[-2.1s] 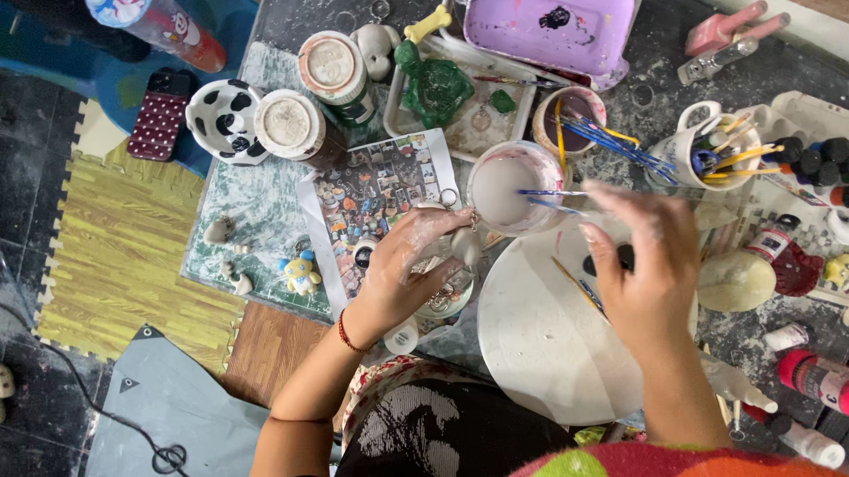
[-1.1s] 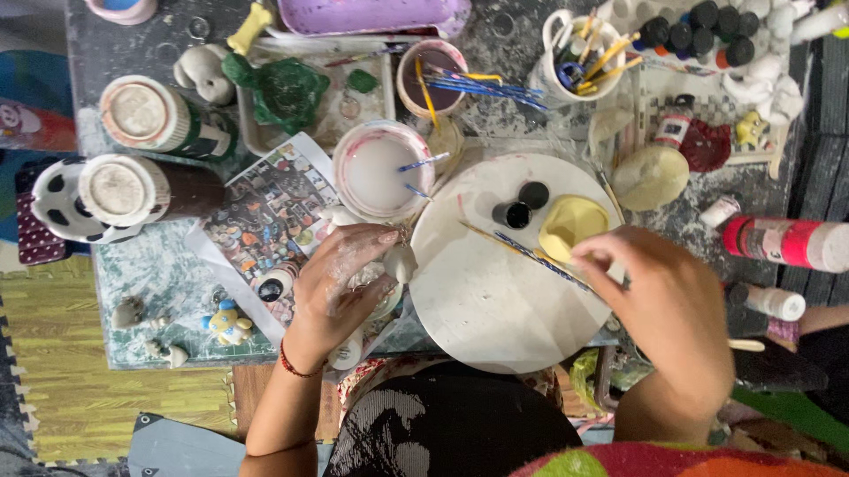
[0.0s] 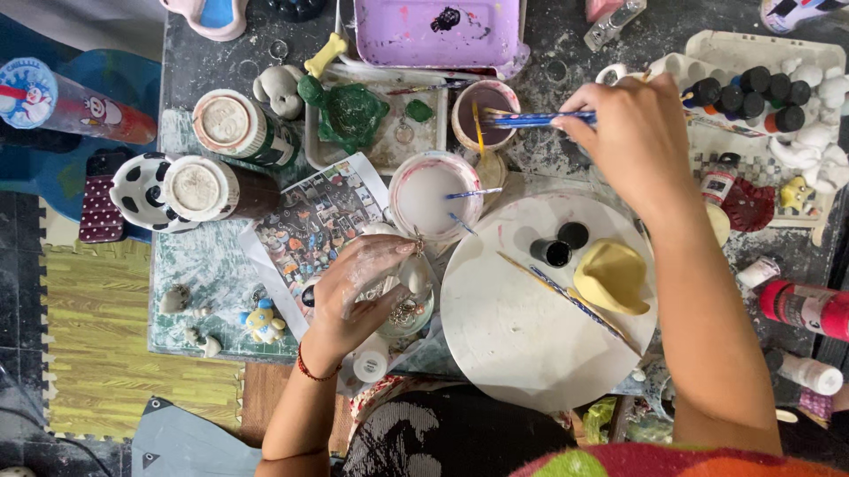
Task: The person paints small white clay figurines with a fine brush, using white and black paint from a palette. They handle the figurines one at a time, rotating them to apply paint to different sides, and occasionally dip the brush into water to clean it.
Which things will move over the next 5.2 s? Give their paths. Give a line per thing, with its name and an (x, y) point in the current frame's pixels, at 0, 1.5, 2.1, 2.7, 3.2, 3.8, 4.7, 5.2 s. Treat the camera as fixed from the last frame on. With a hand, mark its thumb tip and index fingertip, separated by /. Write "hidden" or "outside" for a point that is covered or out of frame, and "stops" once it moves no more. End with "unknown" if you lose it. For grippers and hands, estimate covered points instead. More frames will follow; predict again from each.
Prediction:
white clay figurine keychain: (415, 272) (416, 272) (409, 266) (418, 267) (419, 269) (429, 292) (423, 299) (425, 301)
blue brush with silver ferrule: (550, 118) (591, 164) (561, 188) (533, 211) (516, 186) (601, 320) (569, 331) (561, 335)
left hand: (407, 290)/(405, 251) (414, 292)/(406, 250) (410, 287)/(398, 245) (418, 283)/(397, 239) (421, 283)/(403, 244) (429, 297)/(416, 267) (418, 300)/(420, 276) (410, 307)/(421, 281)
right hand: (555, 123)/(567, 118) (659, 184)/(688, 177) (453, 209)/(449, 199) (552, 214)/(560, 214) (541, 201)/(548, 203) (721, 339)/(669, 331) (648, 344)/(636, 339) (601, 360)/(608, 348)

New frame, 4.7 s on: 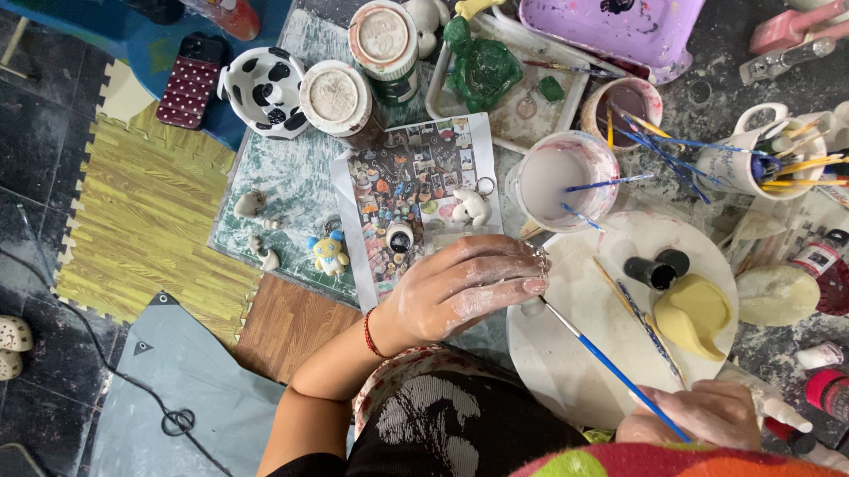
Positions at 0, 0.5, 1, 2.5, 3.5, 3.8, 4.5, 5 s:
white clay figurine keychain: (529, 299) (533, 303) (532, 303) (534, 300) (528, 275) stops
blue brush with silver ferrule: (614, 370) (614, 373) (614, 373) (601, 377) (596, 345) stops
left hand: (516, 298)/(541, 277) (508, 303)/(541, 282) (502, 306)/(536, 281) (508, 297)/(545, 278) (508, 273)/(541, 253) stops
right hand: (704, 410)/(684, 400) (657, 411)/(660, 400) (641, 413)/(651, 402) (625, 421)/(627, 403) (636, 404)/(629, 390) (628, 412)/(627, 405) (658, 406)/(666, 402) (656, 411)/(651, 398)

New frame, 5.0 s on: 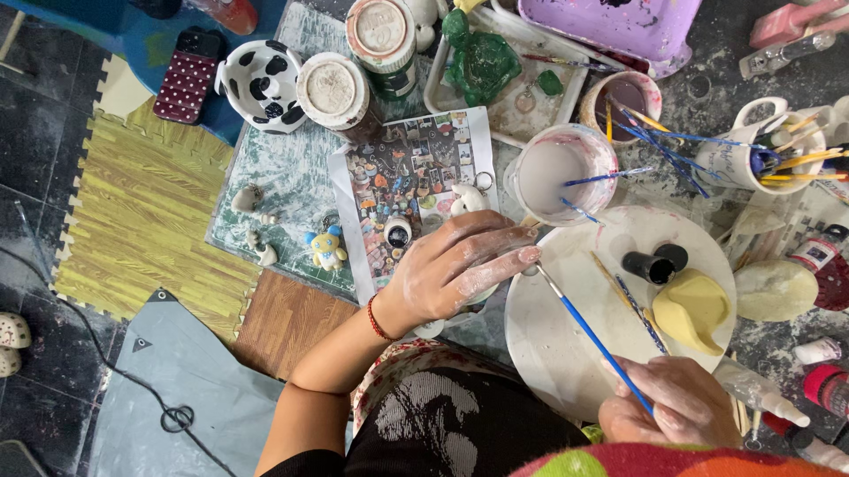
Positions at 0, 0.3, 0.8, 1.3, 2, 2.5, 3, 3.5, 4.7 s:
blue brush with silver ferrule: (597, 341) (598, 341) (588, 351) (587, 352) (595, 341) (583, 352) (591, 351) (593, 352) (581, 352)
right hand: (656, 405)/(650, 393) (632, 402)/(613, 373) (629, 389)/(613, 362) (611, 394)/(636, 406) (654, 399)/(663, 390) (622, 396)/(640, 399) (624, 408)/(619, 391) (651, 410)/(662, 404) (628, 391)/(635, 395)

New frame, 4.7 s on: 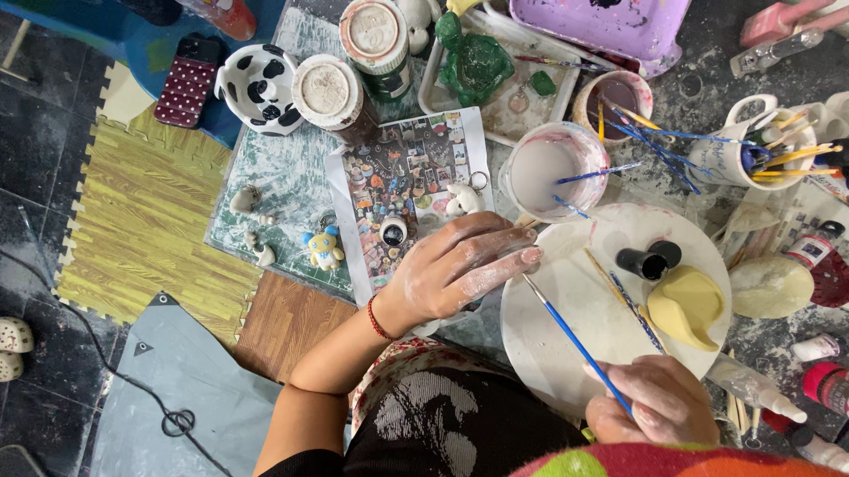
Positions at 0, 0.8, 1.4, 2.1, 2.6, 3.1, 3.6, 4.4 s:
white clay figurine keychain: (527, 266) (527, 268) (527, 270) (518, 282) (490, 242) (487, 273) (498, 295) (505, 289)
blue brush with silver ferrule: (582, 350) (593, 341) (595, 342) (649, 254) (653, 266) (635, 309) (620, 350) (607, 343)
left hand: (509, 266)/(539, 243) (509, 267)/(537, 244) (508, 266)/(536, 244) (508, 293)/(523, 250) (494, 271)/(462, 163) (483, 292)/(437, 171) (498, 295)/(444, 237) (498, 283)/(465, 251)
right hand: (630, 389)/(636, 392) (656, 404)/(659, 389) (656, 397)/(652, 380) (602, 333)/(623, 332) (676, 395)/(658, 355) (639, 386)/(628, 359) (675, 387)/(684, 357) (663, 399)/(653, 372)

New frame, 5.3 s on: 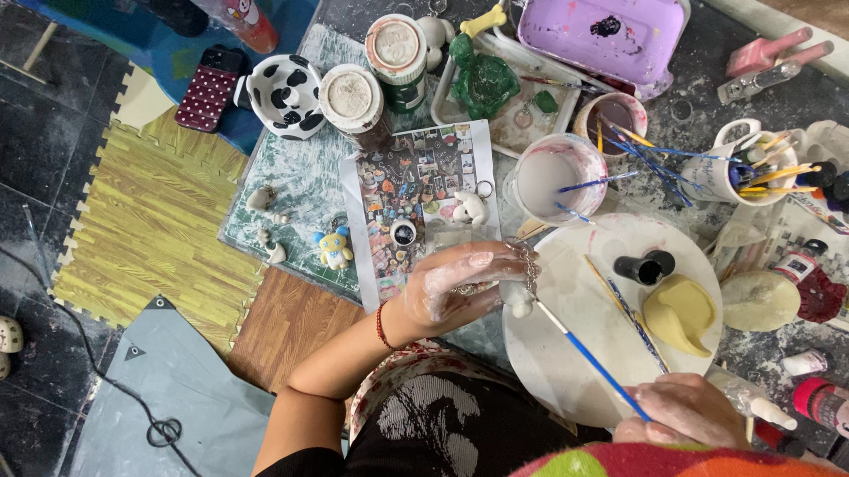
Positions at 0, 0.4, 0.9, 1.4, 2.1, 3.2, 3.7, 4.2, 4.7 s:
white clay figurine keychain: (517, 297) (518, 296) (518, 293) (519, 291) (521, 289) (517, 277) (520, 274) (526, 276) (527, 279)
blue brush with silver ferrule: (600, 368) (599, 373) (600, 372) (607, 371) (653, 351) (596, 342) (598, 341) (610, 308) (583, 290)
left hand: (507, 294)/(487, 256) (509, 286)/(496, 264) (509, 279)/(500, 267) (505, 274)/(506, 268) (498, 273)/(515, 268) (495, 271)/(519, 248) (498, 272)/(523, 246) (514, 270)/(525, 244) (508, 286)/(523, 250)
right hand: (649, 430)/(640, 400) (649, 406)/(649, 392) (649, 421)/(653, 404) (672, 425)/(660, 395) (744, 395)/(725, 372) (647, 383)/(660, 388) (645, 385)/(655, 386) (588, 309)/(596, 289) (518, 296)/(545, 272)

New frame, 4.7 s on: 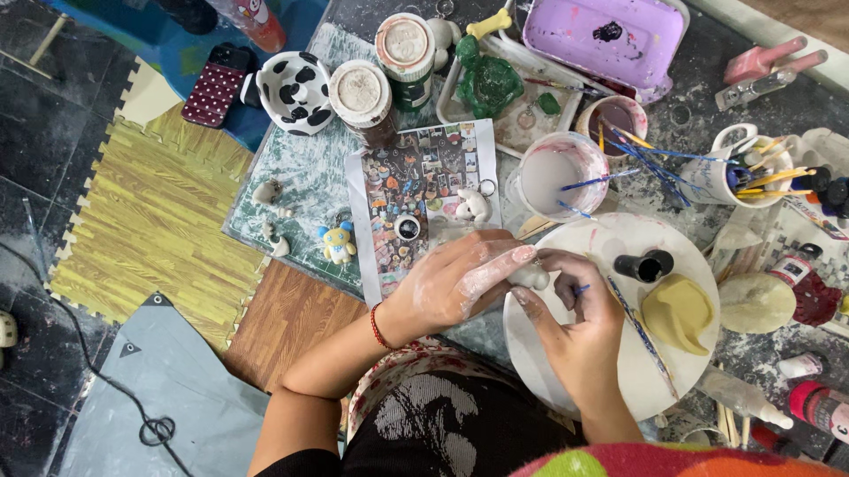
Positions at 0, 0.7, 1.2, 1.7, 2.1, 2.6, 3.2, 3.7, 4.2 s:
white clay figurine keychain: (529, 276) (530, 276) (511, 278) (516, 289) (518, 289) (515, 286) (510, 270) (513, 260) (513, 257)
blue brush with silver ferrule: (584, 289) (592, 288) (664, 324) (613, 369) (606, 368) (600, 366) (606, 361) (606, 351) (602, 351)
left hand: (511, 282)/(528, 244) (503, 313)/(514, 251) (502, 304)/(512, 258) (507, 312)/(513, 272) (509, 310)/(513, 272) (509, 306)/(508, 270) (502, 294)/(502, 255) (506, 283)/(506, 244) (508, 282)/(510, 241)
right hand: (519, 294)/(547, 270) (531, 297)/(549, 262) (688, 341)/(657, 315) (680, 424)/(676, 408) (638, 408)/(636, 401) (615, 392)/(619, 392) (646, 398)/(634, 370) (637, 363)/(624, 352) (627, 375)/(622, 352)

